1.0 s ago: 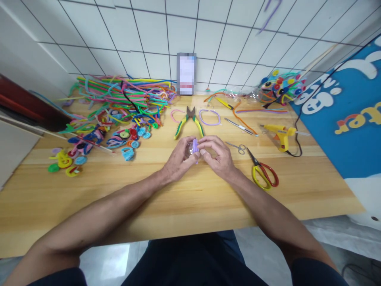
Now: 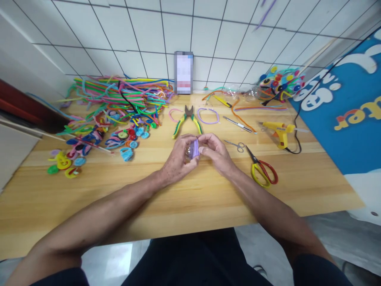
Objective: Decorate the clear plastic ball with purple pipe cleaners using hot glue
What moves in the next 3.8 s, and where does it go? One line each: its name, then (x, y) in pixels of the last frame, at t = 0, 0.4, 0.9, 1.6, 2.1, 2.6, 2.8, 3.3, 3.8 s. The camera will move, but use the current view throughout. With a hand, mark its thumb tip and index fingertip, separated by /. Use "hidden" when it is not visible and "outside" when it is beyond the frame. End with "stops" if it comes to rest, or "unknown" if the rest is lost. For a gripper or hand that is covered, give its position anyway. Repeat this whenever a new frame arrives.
clear plastic ball with purple pipe cleaners: (194, 149) (193, 148) (193, 148) (194, 147) (194, 145) (189, 143) stops
yellow hot glue gun: (280, 130) (280, 130) (280, 130) (280, 130) (280, 130) (264, 136) (282, 132) stops
left hand: (198, 157)/(198, 140) (198, 155)/(196, 140) (198, 156)/(196, 140) (199, 157)/(197, 137) (199, 154)/(196, 137) (188, 135)/(186, 133) (190, 136)/(186, 134) (189, 138)/(186, 133) (189, 142)/(187, 133)
right hand: (197, 149)/(200, 142) (196, 150)/(198, 142) (196, 150)/(198, 142) (196, 149)/(199, 141) (196, 146)/(199, 140) (193, 152)/(195, 136) (192, 153)/(194, 136) (195, 152)/(189, 148) (194, 152)/(188, 148)

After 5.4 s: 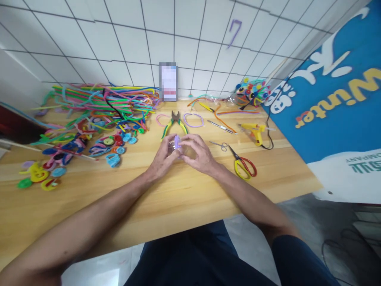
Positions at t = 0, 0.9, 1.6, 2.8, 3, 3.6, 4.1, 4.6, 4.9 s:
yellow hot glue gun: (255, 130) (254, 125) (212, 135) stops
left hand: (181, 149)/(177, 137) (186, 155)/(181, 139) stops
right hand: (180, 154)/(176, 145) (251, 131)/(252, 130) (205, 143)/(211, 145) (206, 143)/(212, 148) stops

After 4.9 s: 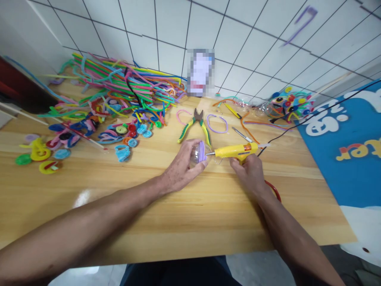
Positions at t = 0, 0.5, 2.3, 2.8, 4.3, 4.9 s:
yellow hot glue gun: (240, 151) (240, 150) hidden (291, 152) stops
small metal scissors: (218, 161) (218, 161) (218, 161) (242, 157) (221, 160) (221, 161)

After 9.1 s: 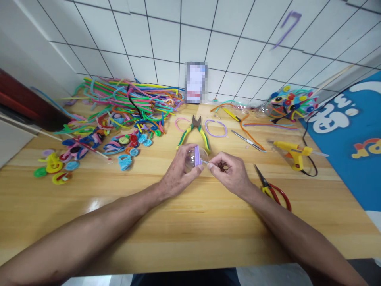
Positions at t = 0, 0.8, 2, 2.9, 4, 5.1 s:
small metal scissors: (214, 164) (214, 166) (212, 166) (212, 167) (212, 166) (225, 161)
right hand: (211, 165)/(212, 170) (209, 166)/(211, 170) (207, 167)/(210, 172) (208, 167)/(211, 172) (207, 166)/(210, 172) (218, 159)/(220, 164)

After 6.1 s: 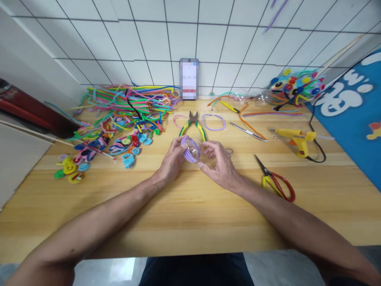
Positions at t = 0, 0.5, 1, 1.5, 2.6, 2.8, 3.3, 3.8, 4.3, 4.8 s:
left hand: (187, 143)/(187, 139) (190, 147)/(190, 141) (189, 144)/(189, 140) (190, 146)/(189, 140) (182, 136)/(192, 139) (183, 137)/(192, 139) (197, 159)/(194, 141) (198, 162)/(198, 144) stops

